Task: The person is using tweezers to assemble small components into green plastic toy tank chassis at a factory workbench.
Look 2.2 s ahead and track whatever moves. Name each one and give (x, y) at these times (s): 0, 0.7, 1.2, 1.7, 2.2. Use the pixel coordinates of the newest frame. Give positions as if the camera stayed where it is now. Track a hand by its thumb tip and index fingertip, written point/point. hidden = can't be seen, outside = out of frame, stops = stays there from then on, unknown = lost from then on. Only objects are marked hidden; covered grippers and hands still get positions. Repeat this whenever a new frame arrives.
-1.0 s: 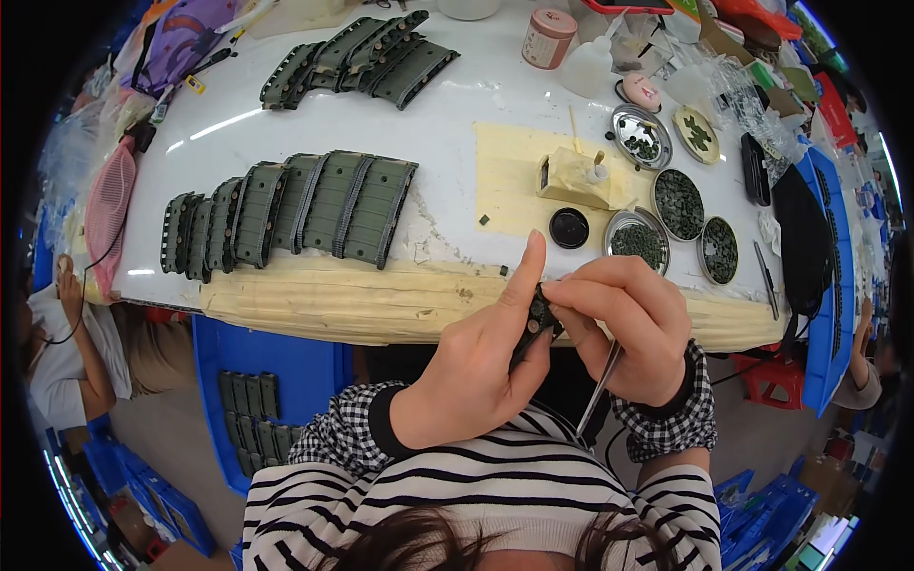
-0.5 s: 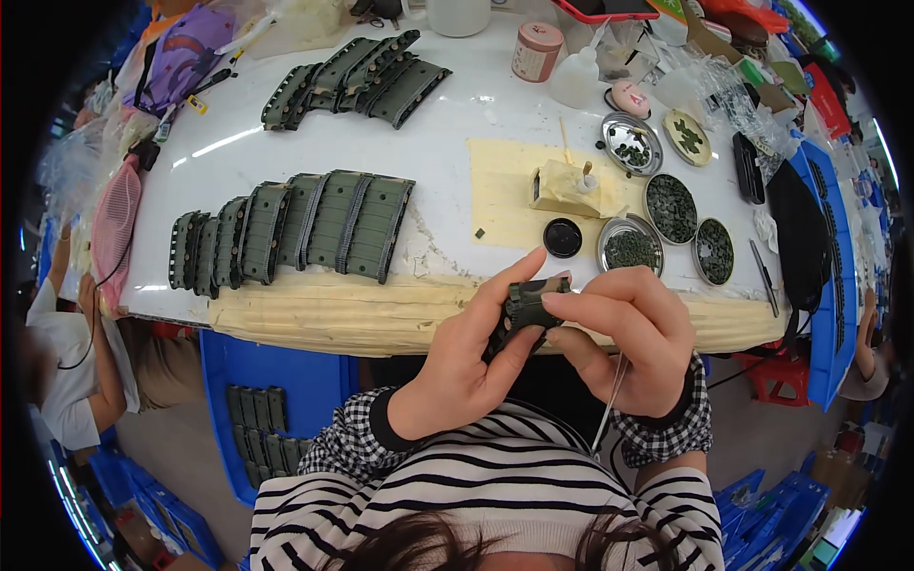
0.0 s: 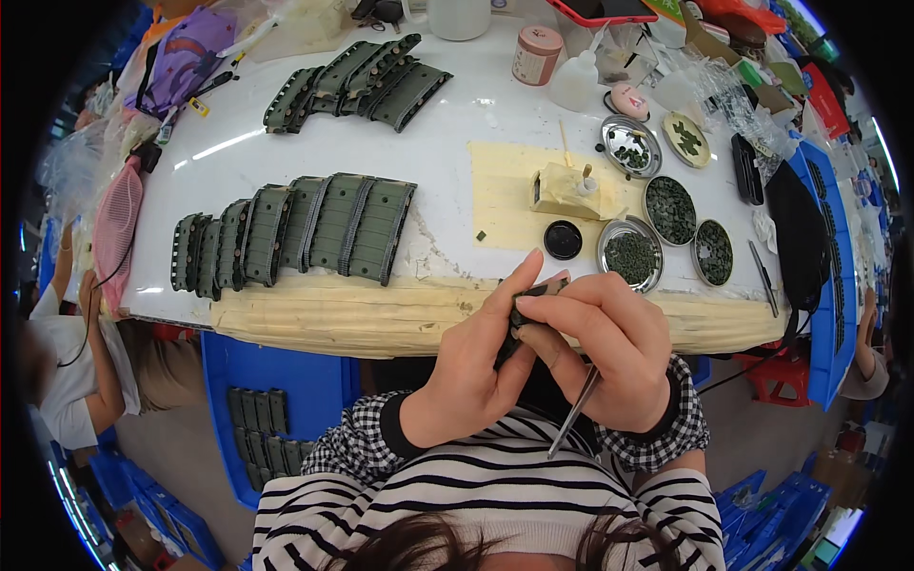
green toy tank chassis: (526, 317) (505, 318) (489, 326) (495, 341) (495, 341)
metal tweezers: (581, 400) (640, 227) (724, 284) (669, 292) (668, 288)
thin wooden glue toothpick: hidden (595, 171) (632, 199) (563, 270) (562, 266)
left hand: (525, 339)/(529, 253) (506, 308)/(526, 265) (469, 280)/(525, 261) (476, 288)/(541, 275) (477, 288)/(537, 278)
right hand: (534, 337)/(536, 298) (611, 182)/(614, 167) (648, 206)/(660, 186) (587, 258)/(578, 247) (589, 252)/(578, 245)

